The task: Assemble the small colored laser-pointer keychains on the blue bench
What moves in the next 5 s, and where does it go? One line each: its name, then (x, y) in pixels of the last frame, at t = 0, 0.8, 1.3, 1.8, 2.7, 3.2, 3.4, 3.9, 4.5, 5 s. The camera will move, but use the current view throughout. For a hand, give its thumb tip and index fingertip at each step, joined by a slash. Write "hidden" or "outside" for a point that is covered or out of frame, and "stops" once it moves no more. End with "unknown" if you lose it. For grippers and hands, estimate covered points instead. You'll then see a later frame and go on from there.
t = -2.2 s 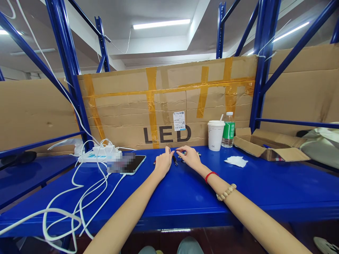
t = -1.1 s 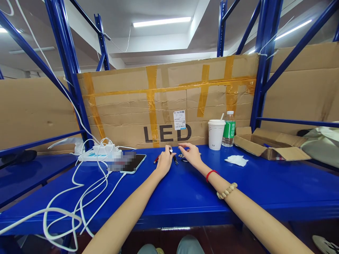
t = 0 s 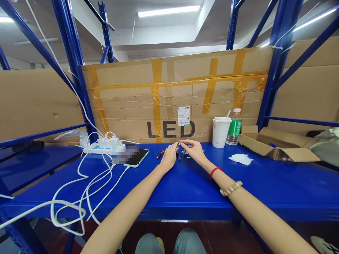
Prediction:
left hand: (177, 148)/(180, 143) (177, 148)/(179, 146) (177, 148)/(179, 147) (179, 151)/(180, 153) (178, 152)/(177, 152) (180, 151)/(179, 149) stops
right hand: (181, 144)/(179, 142) (179, 146)/(178, 145) (179, 147)/(178, 145) (179, 150)/(178, 149) (179, 148)/(179, 150) (181, 145)/(180, 147) stops

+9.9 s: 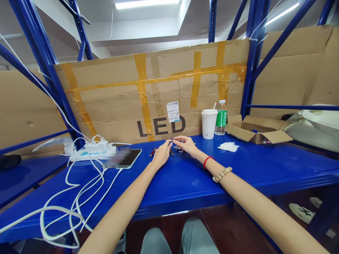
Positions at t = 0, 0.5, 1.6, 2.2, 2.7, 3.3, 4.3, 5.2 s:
left hand: (171, 144)/(174, 141) (171, 145)/(174, 143) (172, 145)/(174, 143) (172, 145)/(174, 144) (174, 149)/(176, 149) (173, 149)/(176, 145) stops
right hand: (173, 141)/(173, 140) (173, 142)/(172, 141) (172, 142)/(172, 143) (172, 146)/(171, 145) (175, 148)/(176, 148) (174, 148)/(177, 148) (172, 144)/(175, 147) (172, 142)/(172, 143)

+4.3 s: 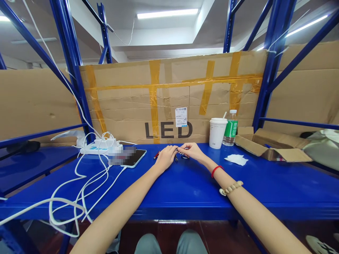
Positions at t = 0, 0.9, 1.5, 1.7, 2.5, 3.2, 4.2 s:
right hand: (178, 149)/(180, 151) (178, 147)/(178, 147) (181, 156)/(179, 153) (179, 155)/(177, 154) (175, 163)/(175, 161) (179, 144)/(178, 144) (179, 153)/(179, 153)

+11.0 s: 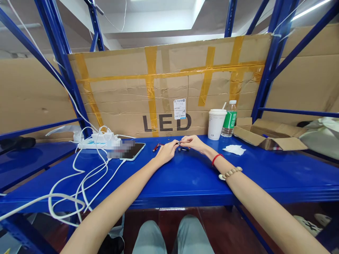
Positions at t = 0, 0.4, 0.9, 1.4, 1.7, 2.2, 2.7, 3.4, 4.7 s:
black laser-pointer barrel: (179, 143) (177, 144) (176, 144) (176, 143) (176, 143) (170, 138) (173, 140) (185, 127) (181, 138)
left hand: (177, 145)/(181, 144) (178, 146)/(180, 144) (177, 146)/(179, 143) (176, 145)/(178, 143) (176, 145)/(178, 143) (171, 139)/(171, 139) (176, 141)/(173, 139) (190, 131)/(192, 126) unknown
right hand: (180, 145)/(180, 145) (179, 145)/(180, 146) (178, 145)/(182, 144) (177, 144)/(180, 145) (174, 151)/(177, 151) (191, 133)/(190, 134) (189, 141)/(188, 141) (180, 142)/(178, 143) (178, 140)/(179, 143)

